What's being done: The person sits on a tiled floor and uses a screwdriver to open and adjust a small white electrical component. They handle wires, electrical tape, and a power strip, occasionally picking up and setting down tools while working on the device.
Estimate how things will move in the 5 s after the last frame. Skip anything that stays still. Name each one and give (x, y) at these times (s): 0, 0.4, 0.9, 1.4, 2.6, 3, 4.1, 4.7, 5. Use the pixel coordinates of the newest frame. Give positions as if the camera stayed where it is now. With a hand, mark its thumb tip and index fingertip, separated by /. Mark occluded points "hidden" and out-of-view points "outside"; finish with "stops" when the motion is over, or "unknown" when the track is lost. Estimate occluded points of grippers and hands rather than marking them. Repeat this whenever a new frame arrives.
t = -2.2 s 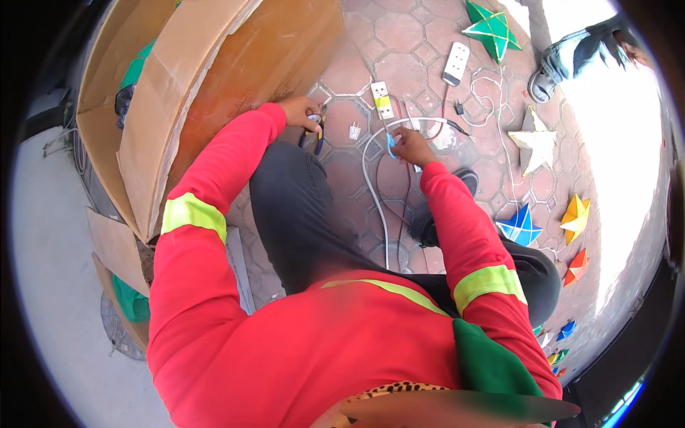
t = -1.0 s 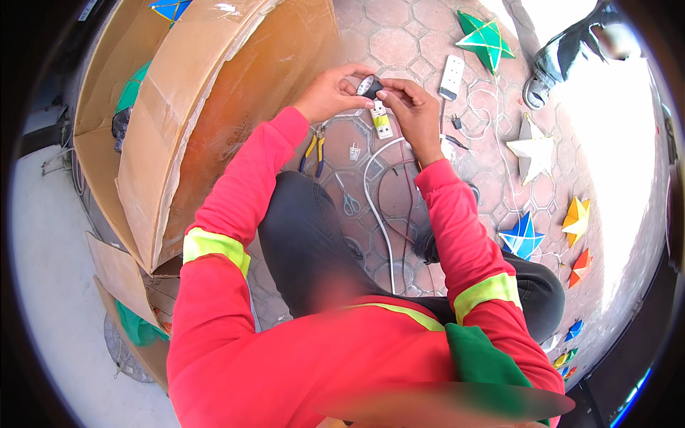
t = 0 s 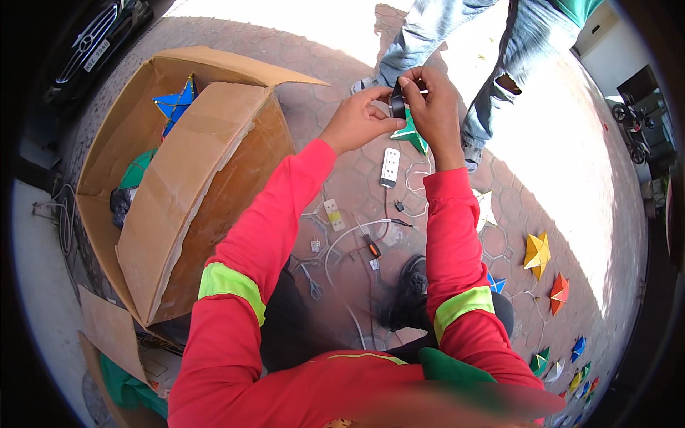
black electrical tape roll: (395, 103) (390, 101) hidden hidden (390, 73) (382, 75) (412, 65) (402, 77) (393, 88)
blue-handled scissors: (312, 284) (312, 284) (312, 284) (309, 279) (317, 270) (337, 245) (442, 114) (451, 98) (439, 99)
left hand: (401, 122)/(393, 94) (398, 115)/(388, 99) (447, 65)/(421, 60) unknown
right hand: (403, 81)/(407, 79) (424, 72)/(430, 72) (425, 139)/(430, 130) (314, 294)/(312, 291) (319, 284)/(318, 281) (326, 284)/(324, 280) (433, 132)/(435, 110) (448, 119)/(441, 93) (440, 116)/(433, 94)

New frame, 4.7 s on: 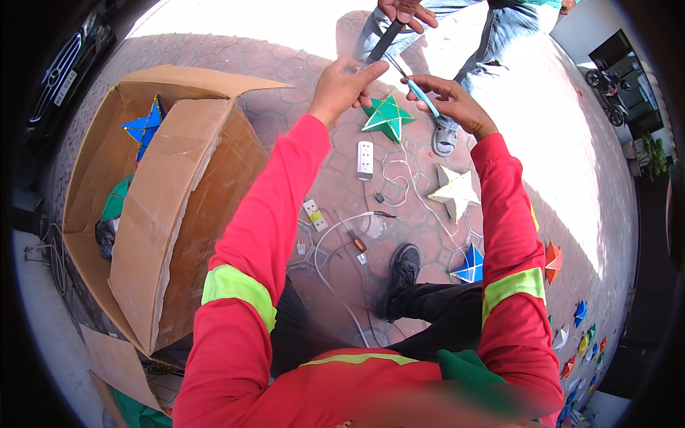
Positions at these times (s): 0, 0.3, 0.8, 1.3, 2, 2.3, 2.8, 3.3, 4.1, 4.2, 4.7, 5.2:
black electrical tape roll: (361, 71) (353, 83) (354, 87) (297, 180) (273, 269) (268, 292) stops
blue-handled scissors: (413, 86) (400, 88) (390, 93) (381, 157) (296, 290) stops
small white electrical plug: (301, 248) (301, 248) (301, 248) (301, 248) (301, 248) (301, 248) (301, 248) (300, 238) (298, 235) (297, 232) (283, 212) (287, 210)
left hand: (384, 67)/(364, 74) (378, 78)/(356, 85) (381, 81)/(354, 93) (311, 187)/(308, 176) (267, 300)/(262, 289) (265, 295)/(258, 285) (270, 248)/(267, 241) (288, 216)/(278, 212) (280, 213)/(271, 207) (281, 214)/(272, 210) (281, 206)/(284, 206) (285, 202)/(286, 203)
right hand: (414, 106)/(405, 81) (406, 104)/(397, 83) (396, 107)/(392, 87) (396, 161)/(386, 154) (312, 296)/(309, 293) (311, 299)/(310, 298) (311, 263)/(310, 245) (307, 246)/(305, 235) (308, 239)/(308, 235) (306, 234)/(305, 230) (290, 213)/(289, 208) (294, 210)/(292, 205)

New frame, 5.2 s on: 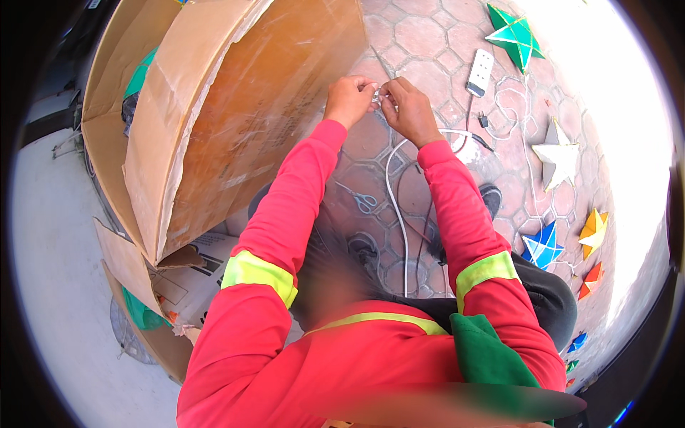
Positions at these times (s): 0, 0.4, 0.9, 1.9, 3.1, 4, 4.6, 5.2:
small white electrical plug: (377, 96) (380, 98) (381, 87) (385, 66) (404, 66) (403, 51) (391, 29) (360, 4)
black and orange screwdriver: (441, 153) (441, 153) (441, 153) (441, 153) (483, 160) (483, 164) (502, 143) (432, 60)
left hand: (375, 85)/(374, 87) (378, 86)/(377, 89) (377, 77)/(377, 77) (383, 63)/(382, 54) (397, 63)/(400, 55) (395, 50)/(396, 39) (387, 34)/(390, 12) (364, 20)/outside
right hand: (384, 99)/(384, 92) (387, 93)/(387, 92) (392, 95)/(388, 94) (471, 136)/(473, 137) (476, 139)/(481, 145) (468, 164)/(479, 168) (494, 145)/(500, 141) (456, 73)/(445, 62)

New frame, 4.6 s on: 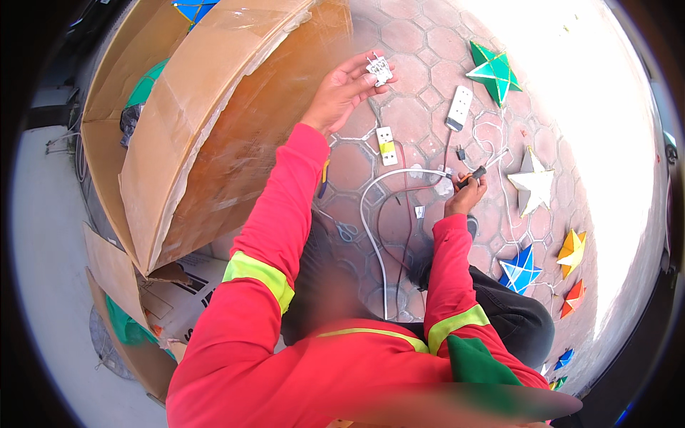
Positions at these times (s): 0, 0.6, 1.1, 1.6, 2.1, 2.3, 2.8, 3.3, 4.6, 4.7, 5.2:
small white electrical plug: (379, 71) (356, 48) (354, 49) (361, 54) (364, 62) (365, 63) (387, 82) (400, 84) (397, 88) (398, 83) (393, 76)
black and orange screwdriver: (477, 173) (420, 104) (416, 107) (421, 110) (436, 95) (438, 89) (471, 119) (487, 117) (478, 83) (477, 81) (482, 75)
left hand: (375, 75)/(379, 54) (356, 62)/(356, 33) (356, 64)/(354, 34) (362, 68)/(363, 40) (360, 74)/(366, 50) (361, 75)/(368, 50) (382, 97)/(394, 66) (397, 98)/(405, 68) (399, 99)/(402, 68) (398, 96)/(401, 64) (394, 92)/(394, 56)
right hand: (470, 176)/(476, 172) (433, 112)/(424, 102) (436, 110)/(419, 123) (440, 110)/(420, 118) (446, 98)/(435, 99) (451, 93)/(440, 93) (491, 121)/(475, 126) (508, 132)/(504, 108) (526, 101)/(537, 46) (535, 94)/(542, 47) (544, 95)/(558, 63)

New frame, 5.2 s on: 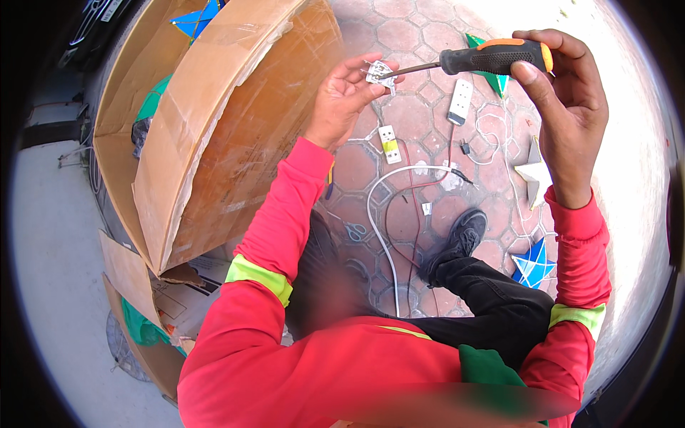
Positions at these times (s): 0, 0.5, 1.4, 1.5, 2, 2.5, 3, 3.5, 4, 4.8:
black and orange screwdriver: (458, 61) (459, 63) (447, 59) (448, 58) (446, 62) (453, 55) (449, 57) (444, 61) (446, 66) (451, 102)
right hand: (523, 72)/(533, 36) (522, 72)/(534, 39) (507, 72)/(503, 30) (508, 72)/(502, 30) (511, 75)/(511, 29) (526, 71)/(527, 28) (517, 72)/(520, 31) (502, 77)/(508, 23) (506, 83)/(502, 38) (477, 109)/(465, 103)

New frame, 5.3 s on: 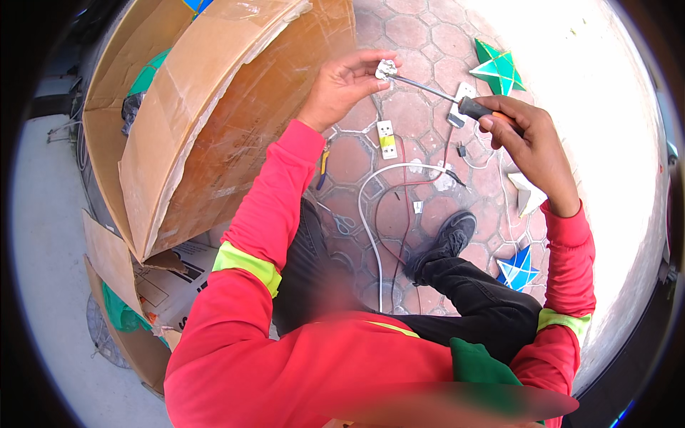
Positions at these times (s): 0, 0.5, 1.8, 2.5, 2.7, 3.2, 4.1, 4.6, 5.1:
small white electrical plug: (386, 70) (382, 65) (389, 72) (389, 74) (389, 73) (392, 76) (402, 74) (402, 80) (416, 76)
black and orange screwdriver: (468, 106) (467, 103) (473, 100) (476, 100) (474, 98) (470, 100) (425, 218) stops
left hand: (385, 86)/(393, 55) (382, 83)/(391, 52) (387, 87)/(394, 58) (388, 87)/(395, 58) (387, 87)/(394, 58) (389, 90)/(397, 61) (391, 68)/(389, 47) (392, 79)/(401, 64) (406, 80)/(409, 66)
right hand: (488, 115)/(472, 108) (485, 120)/(475, 102) (496, 116)/(485, 99) (502, 113)/(488, 92) (499, 112)/(485, 94) (496, 108)/(480, 94) (434, 195)/(436, 197) (467, 179)/(468, 181) (419, 105)/(420, 99)

